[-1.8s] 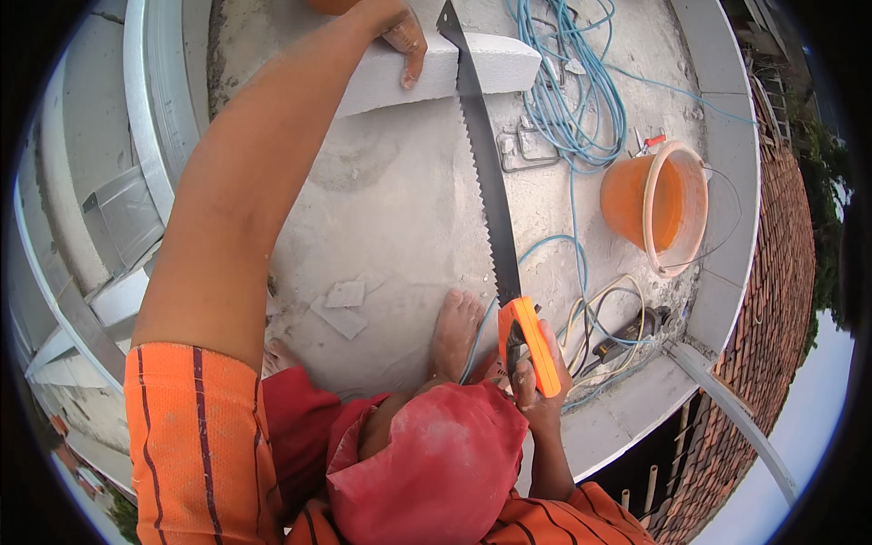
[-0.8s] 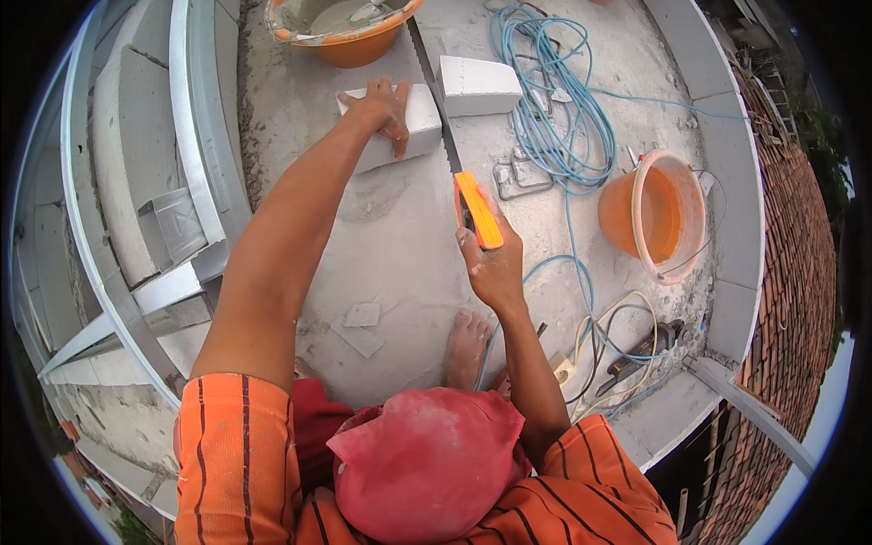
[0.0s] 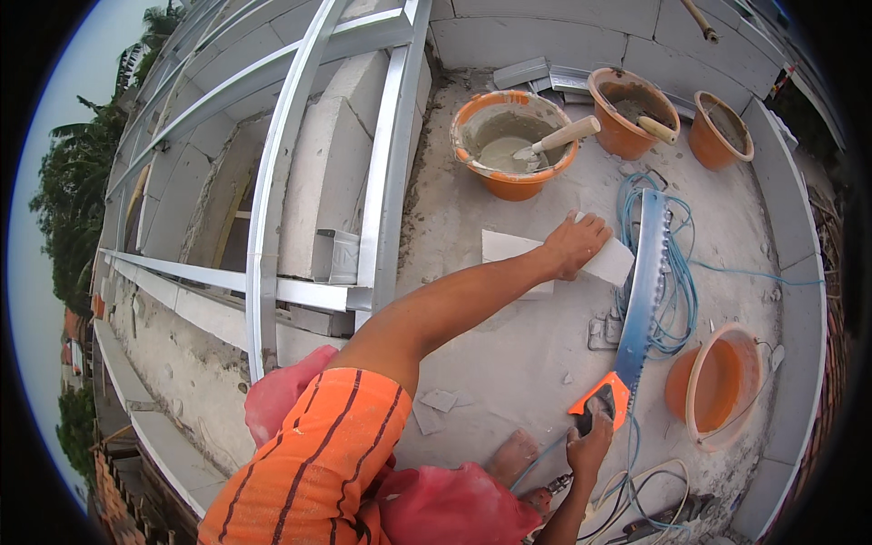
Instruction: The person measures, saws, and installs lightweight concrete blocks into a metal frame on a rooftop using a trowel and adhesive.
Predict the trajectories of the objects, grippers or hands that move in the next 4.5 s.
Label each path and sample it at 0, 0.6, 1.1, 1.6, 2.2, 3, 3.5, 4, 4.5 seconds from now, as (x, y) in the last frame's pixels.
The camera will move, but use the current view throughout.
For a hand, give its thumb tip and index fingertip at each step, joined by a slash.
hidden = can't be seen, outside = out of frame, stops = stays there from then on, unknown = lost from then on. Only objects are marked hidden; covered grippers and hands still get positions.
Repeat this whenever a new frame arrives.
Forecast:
small wedge-shaped concrete block: (604, 253) (532, 324) (453, 126) (337, 52) (340, 60) (348, 56) (346, 57) (347, 55) (340, 57)
left hand: (572, 267)/(605, 235) (493, 276)/(534, 244) (470, 138)/(422, 75) (351, 39)/(326, 40) (352, 42)/(320, 29) (346, 82)/(335, 42) (345, 82)/(337, 43) (329, 77)/(331, 48) (299, 54)/(329, 37)
right hand: (579, 433)/(600, 400) (540, 353)/(566, 305) (437, 284)/(516, 215) (451, 367)/(481, 325) (457, 358)/(483, 322) (462, 355)/(485, 323) (466, 356)/(489, 324) (483, 381)/(498, 355) (493, 430)/(497, 415)

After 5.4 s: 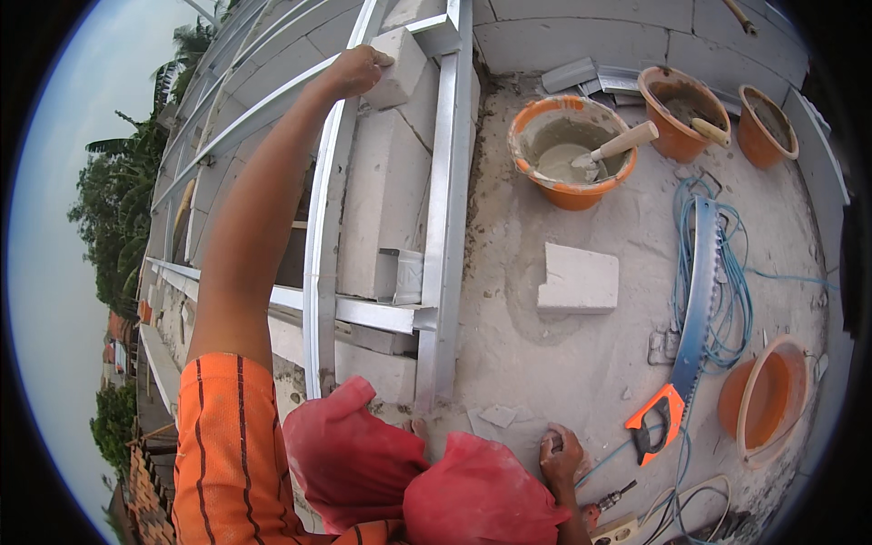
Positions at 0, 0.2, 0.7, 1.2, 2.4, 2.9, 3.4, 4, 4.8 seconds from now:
left hand: (366, 72)/(389, 59) (371, 71)/(393, 57) (372, 84)/(390, 61) (416, 109)/(405, 66) (479, 125)/(433, 94) (474, 129)/(434, 96) (458, 106)/(425, 80) (375, 119)/(347, 94) (389, 113)/(351, 90)
right hand: (549, 440)/(551, 427) (550, 438)/(553, 426) (549, 438)/(552, 425) (548, 435)/(551, 424) (555, 432)/(560, 421) (555, 430)/(561, 418) (576, 299)/(581, 282) (382, 76)/(404, 40) (388, 80)/(392, 69)

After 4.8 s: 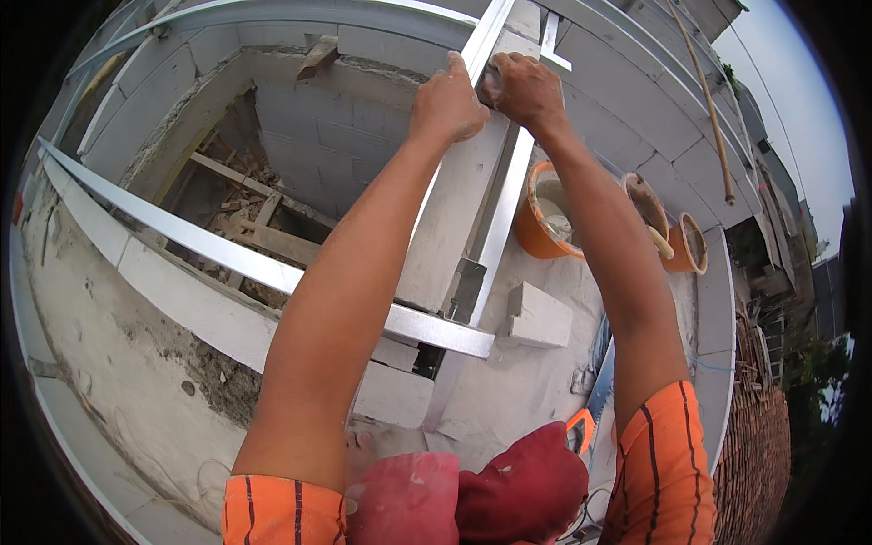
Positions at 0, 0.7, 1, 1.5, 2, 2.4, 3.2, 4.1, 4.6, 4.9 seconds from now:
small wedge-shaped concrete block: (510, 68) (492, 78) (492, 80) (495, 77) (507, 68) (503, 69) (610, 145) (605, 265) (561, 109) (507, 68)
tied bundle of long metal channels: (439, 170) (401, 225) (399, 226) (401, 220) (413, 190) (407, 184) (393, 211) (415, 146) (415, 146) (382, 171)
left hand: (478, 108)/(445, 55) (475, 64)/(452, 49) (475, 65)/(458, 54) (482, 62)/(471, 59) (476, 60)/(473, 74) (473, 59)/(471, 71) (537, 50)/(509, 4) (626, 243)/(596, 231) (442, 145)/(405, 63) (418, 151)/(396, 110)
right hand: (493, 77)/(501, 70) (486, 74)/(498, 70) (485, 78)/(495, 71) (494, 67)/(499, 64) (485, 70)/(527, 55) (504, 61)/(529, 73) (638, 171)/(609, 149) (631, 307)/(592, 269) (578, 110)/(565, 113) (506, 56)/(550, 75)

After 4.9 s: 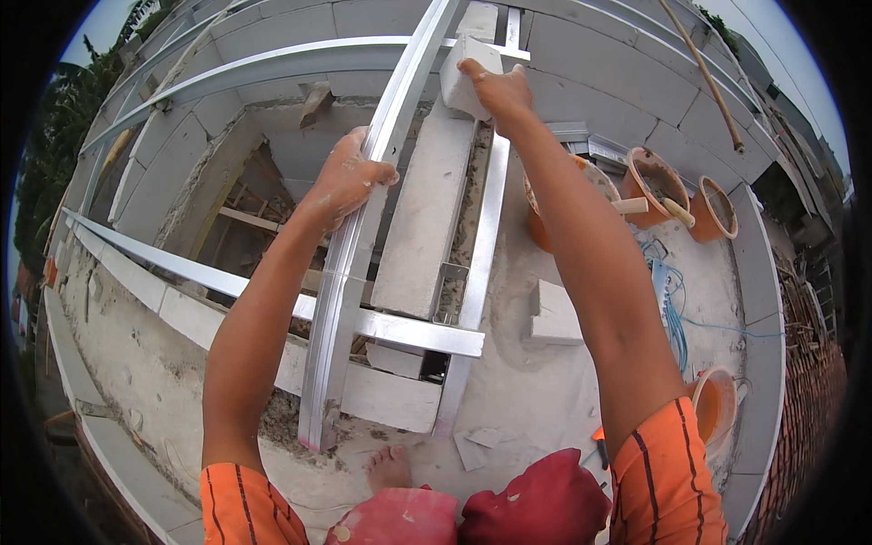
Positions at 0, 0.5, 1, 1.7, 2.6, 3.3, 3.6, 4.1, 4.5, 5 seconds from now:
small wedge-shaped concrete block: (470, 76) (449, 74) (444, 67) (445, 77) (468, 69) (470, 77) (436, 81) hidden hidden hidden
tied bundle of long metal channels: (365, 198) (318, 204) (448, 189) (460, 219) (480, 190) (480, 210) (467, 183) stops
trowel with long wooden handle: (625, 206) (625, 206) (625, 206) (625, 206) (625, 206) (625, 206) (625, 206) (625, 206) (609, 209) (597, 201)
left hand: (393, 174)/(374, 141) (354, 152)/(354, 117) (490, 117)/(451, 80) (449, 71)/(405, 54) (478, 75)/(449, 70) (485, 82)/(453, 76) (482, 63)/(432, 52) (456, 55)/(429, 47) (465, 61)/(425, 51) (476, 63)/(430, 49)
right hand: (462, 66)/(518, 70) (424, 80)/(485, 68) (497, 115)/(487, 120) (463, 197)/(488, 172) (482, 201)/(498, 176) (486, 199)/(506, 176) (575, 279)/(580, 259) (630, 403)/(633, 395) (620, 217)/(626, 205) (608, 196)/(609, 187)

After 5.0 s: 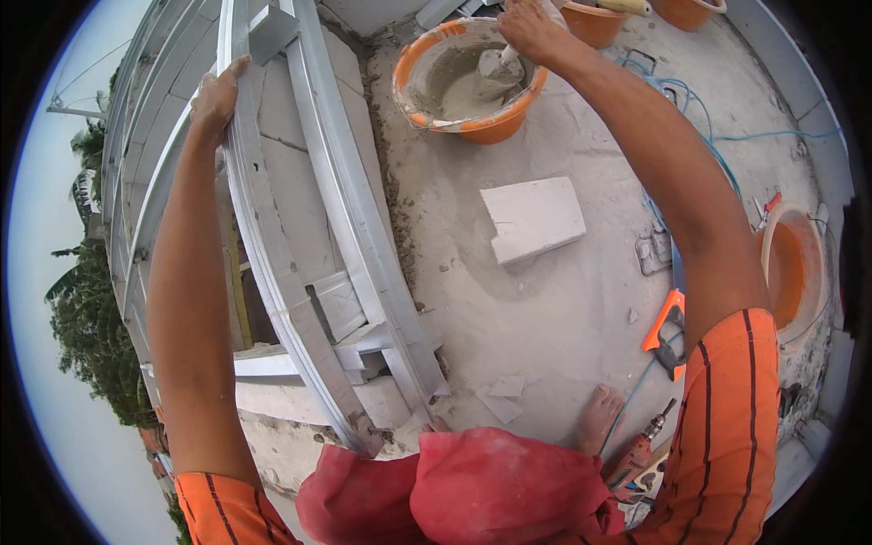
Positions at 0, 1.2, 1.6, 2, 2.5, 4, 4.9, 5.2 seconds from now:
trowel with long wooden handle: (511, 52) (657, 117) (570, 98) (483, 92) (342, 105) (294, 92) (307, 125) (336, 151)
left hand: (246, 60)/(221, 80) (227, 61)/(225, 71) stops
right hand: (516, 39)/(509, 29) (653, 117)/(653, 97) (592, 94)/(582, 94) (494, 88)/(485, 93) (364, 132)/(361, 139) (315, 87)/(297, 89) (329, 144)/(314, 144) (367, 168)/(345, 164)

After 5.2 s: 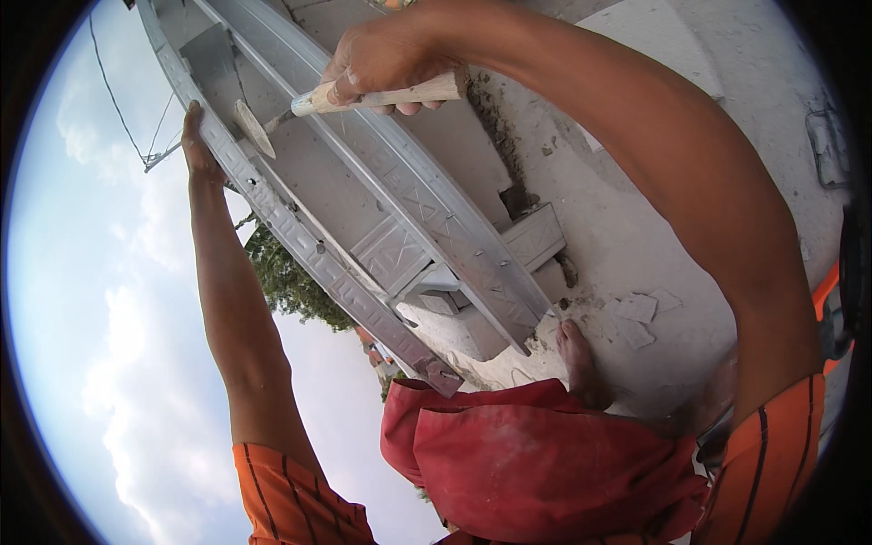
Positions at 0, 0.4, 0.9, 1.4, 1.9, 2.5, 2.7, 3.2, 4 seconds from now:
small wedge-shaped concrete block: hidden hidden (245, 98) (247, 96) (189, 206) (762, 51) hidden outside outside
trowel with long wooden handle: (327, 99) outside outside outside outside stops
left hand: (198, 104)/(220, 98) (200, 125)/(215, 119) (228, 116)/(261, 104) (221, 124)/(248, 107) (173, 245)/(184, 199) outside unknown
right hand: (342, 114)/(341, 107) outside outside outside (206, 144)/(156, 36) (823, 204)/(784, 64) (812, 110)/(783, 59) (804, 318)/(827, 290) (771, 470)/(789, 433)

